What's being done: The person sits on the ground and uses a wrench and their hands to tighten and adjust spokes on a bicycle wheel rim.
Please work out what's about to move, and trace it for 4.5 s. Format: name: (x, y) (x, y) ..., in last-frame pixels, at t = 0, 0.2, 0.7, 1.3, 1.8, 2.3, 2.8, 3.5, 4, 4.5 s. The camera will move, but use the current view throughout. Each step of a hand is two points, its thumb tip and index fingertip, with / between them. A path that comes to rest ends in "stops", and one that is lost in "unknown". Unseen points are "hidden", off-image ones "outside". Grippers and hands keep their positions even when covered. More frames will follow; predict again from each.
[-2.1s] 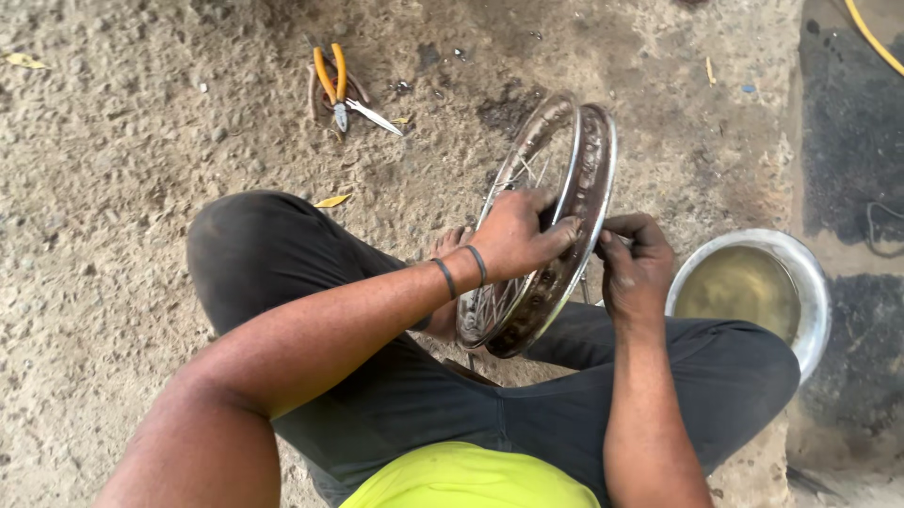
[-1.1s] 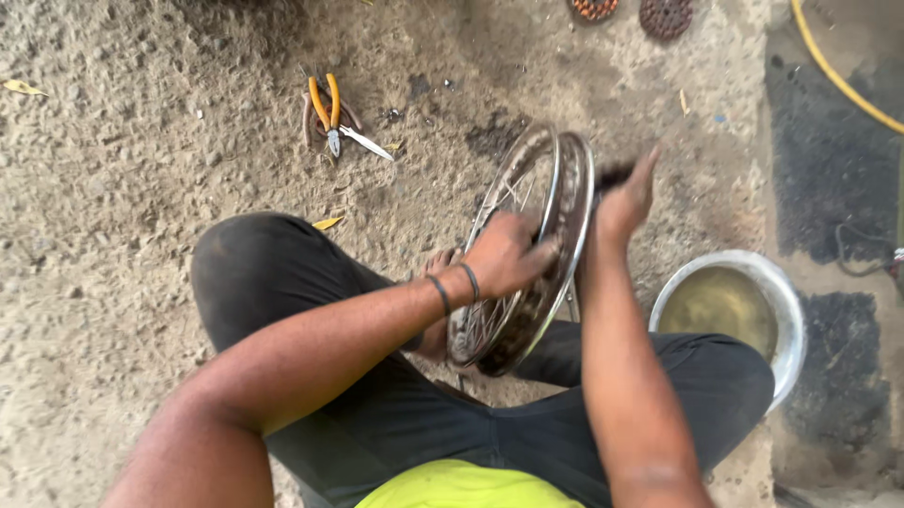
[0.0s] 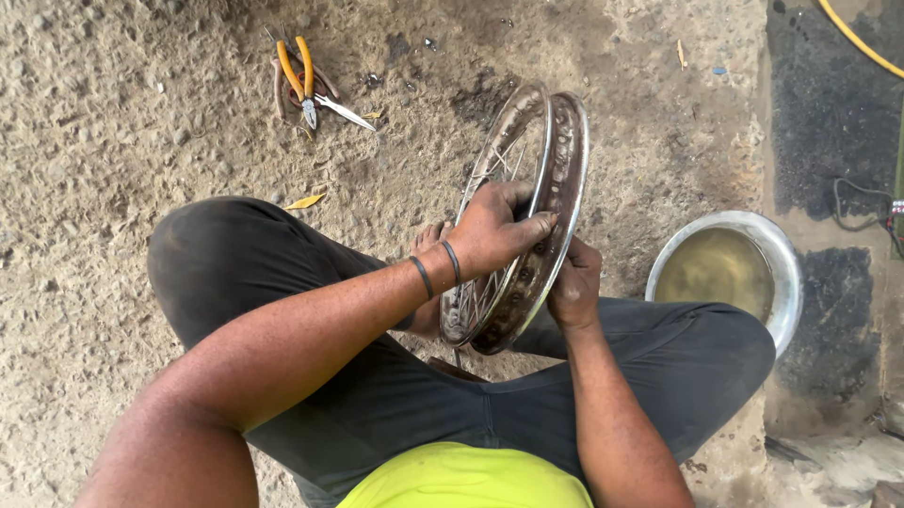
spoked metal wheel rim: (514, 222) (519, 236) (524, 243) (519, 251) (524, 244) (526, 241) stops
small metal spoke wrench: hidden hidden hidden (601, 237) (602, 235) (603, 234) (604, 233) (612, 226) (619, 221) (616, 229)
left hand: (549, 220)/(552, 213) (552, 235)/(554, 233) (561, 238)/(558, 226) (554, 251)/(541, 250) (557, 242)/(560, 238) (554, 235)/(555, 228) (556, 242)/(551, 234) (563, 238)/(565, 234) stops
right hand: (547, 246)/(534, 239) (536, 266)/(528, 256) (647, 146)/(613, 156) (585, 246)/(590, 230) (552, 274)/(539, 262) (677, 138)/(646, 120) (587, 232)/(603, 219) (673, 232)/(636, 206) (601, 215)/(601, 219) (572, 265)/(572, 258)

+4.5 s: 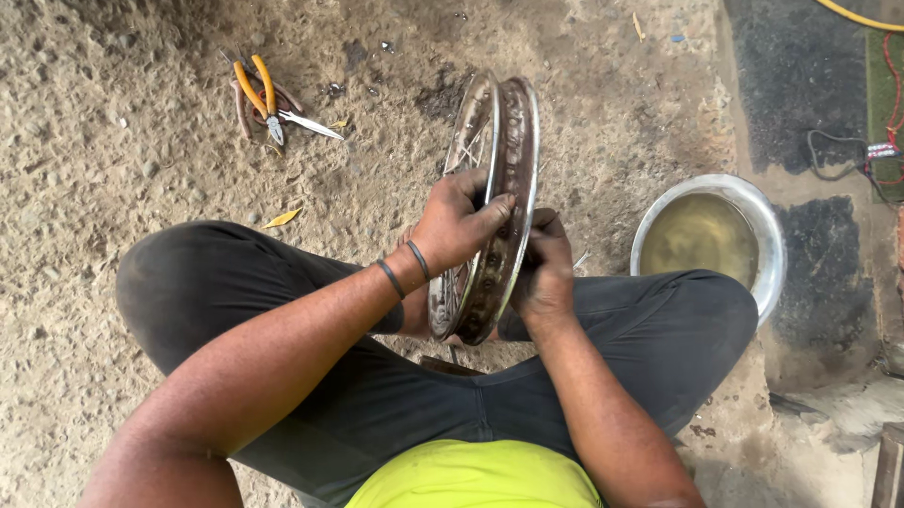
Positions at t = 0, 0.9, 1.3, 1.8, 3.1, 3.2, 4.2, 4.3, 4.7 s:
spoked metal wheel rim: (484, 209) (490, 204) (491, 207) (491, 206) (487, 209) (492, 213) (482, 217) (481, 221) (464, 224)
right hand: (527, 227)/(528, 220) (545, 193)/(565, 192) (541, 187)/(559, 189) (650, 152)/(593, 160) (618, 193)/(578, 171) (656, 104)/(604, 74) (504, 243)/(499, 225) (501, 248)/(503, 226) (647, 107)/(581, 104)

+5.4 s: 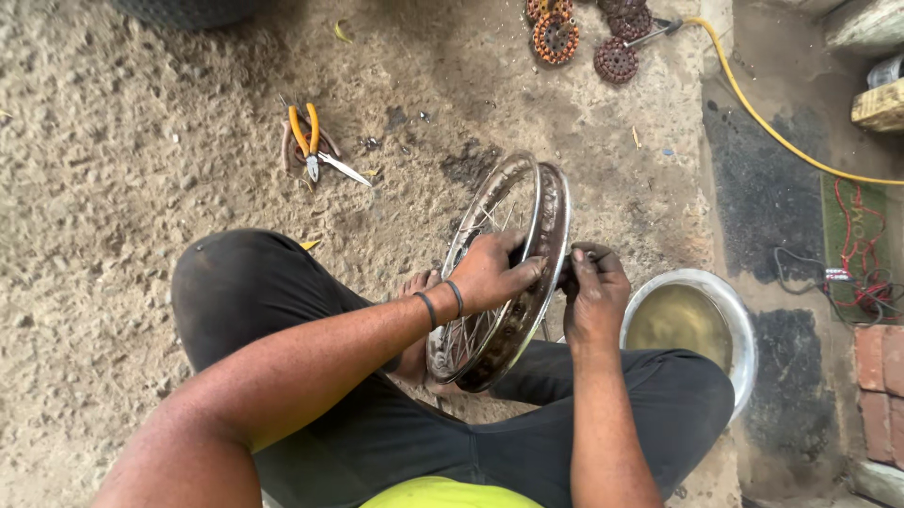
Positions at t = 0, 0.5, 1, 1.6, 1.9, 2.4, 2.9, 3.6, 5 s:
small metal spoke wrench: (586, 257) hidden hidden hidden hidden hidden hidden hidden (586, 231)
right hand: (578, 255)/(579, 249) (559, 280)/(548, 271) (563, 272)/(547, 262) (577, 226)/(577, 222) (547, 287)/(530, 273) (579, 223)/(586, 221) (568, 229)/(563, 221) (581, 208)/(578, 203) (570, 226)/(577, 222)

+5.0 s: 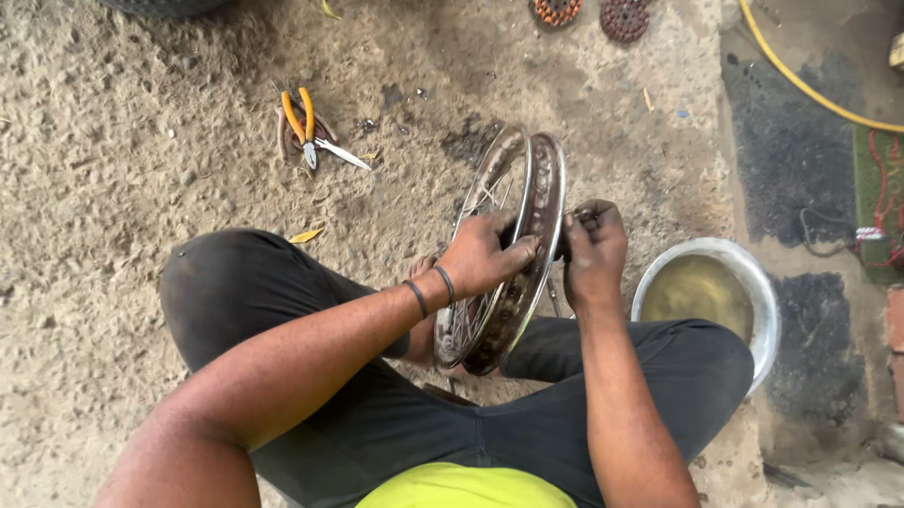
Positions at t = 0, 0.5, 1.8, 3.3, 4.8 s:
spoked metal wheel rim: (500, 251) (499, 248) (507, 250) (514, 241) (461, 231)
left hand: (532, 240)/(530, 229) (529, 242)/(530, 239) (538, 241)/(538, 235) (537, 242)/(541, 233) (438, 195)/(440, 208)
right hand: (567, 215)/(575, 209) (537, 273)/(537, 269) (578, 208)/(574, 199) (573, 248)/(568, 258) (505, 316)/(497, 296)

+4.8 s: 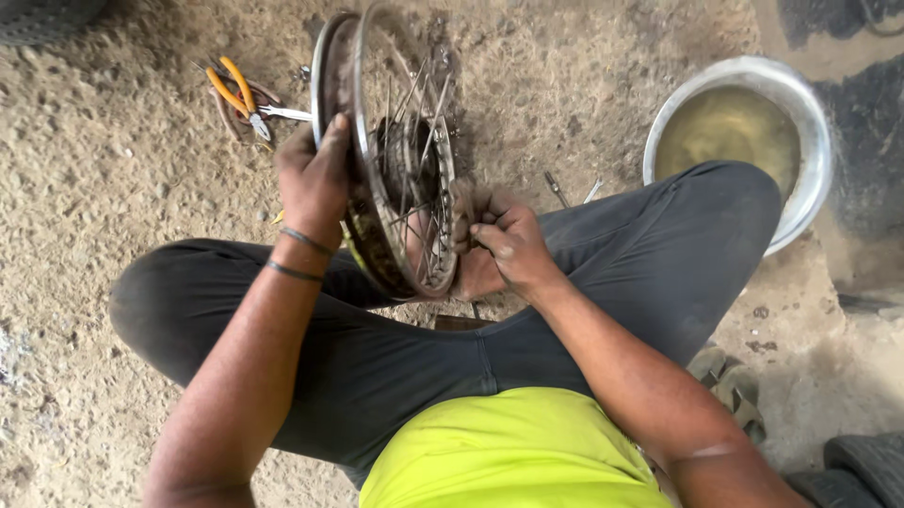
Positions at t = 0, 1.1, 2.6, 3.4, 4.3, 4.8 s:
spoked metal wheel rim: (388, 152) (400, 184) (392, 175) stops
small metal spoke wrench: hidden (378, 155) hidden (344, 171) (343, 181) (336, 148)
left hand: (346, 121)/(357, 135) (289, 126)/(299, 137) (293, 130)/(312, 137) stops
right hand: (473, 228)/(459, 209) (386, 161)/(385, 147) (334, 154)/(342, 152) (327, 156)/(332, 152) (331, 179)/(327, 176) (320, 148)/(317, 139)

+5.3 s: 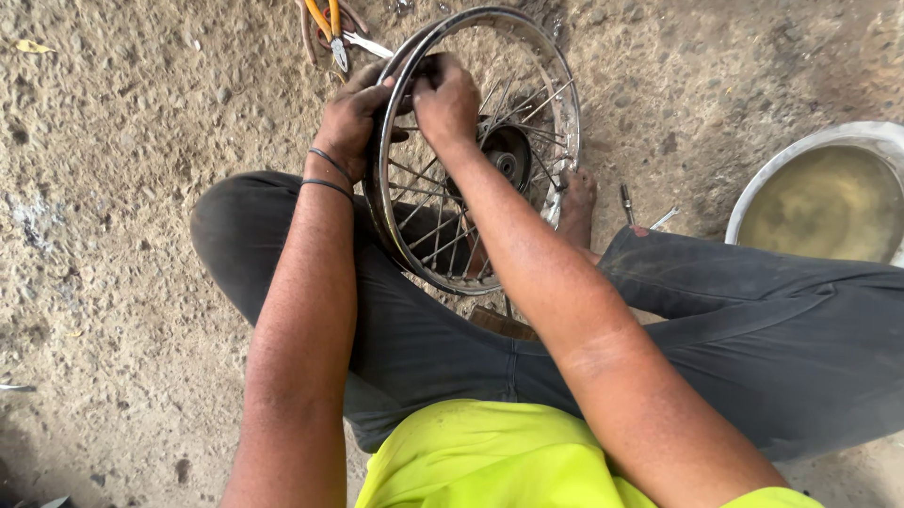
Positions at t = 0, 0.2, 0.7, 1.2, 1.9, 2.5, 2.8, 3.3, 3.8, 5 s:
spoked metal wheel rim: (475, 151) (474, 151) (475, 159) (481, 162) (469, 160) (468, 170) (470, 164) (470, 161) stops
small metal spoke wrench: hidden hidden hidden hidden hidden (430, 82) (425, 100) (418, 125) (420, 144) hidden
left hand: (390, 79)/(401, 60) (386, 64)/(401, 83) (364, 68)/(341, 119) (354, 64)/(361, 84) (288, 5)/(332, 27) (351, 46)/(355, 48) (376, 72)/(385, 81) (382, 80)/(389, 96) (386, 79)/(390, 94) (378, 59)/(357, 109)
right hand: (416, 69)/(414, 54) (397, 85)/(391, 107) (420, 101)/(414, 88) (386, 112)/(388, 96) (428, 65)/(432, 54) (437, 88)/(417, 90) (437, 99)/(438, 99) (425, 116)/(418, 114) (407, 132)/(407, 126) (423, 93)/(416, 84)

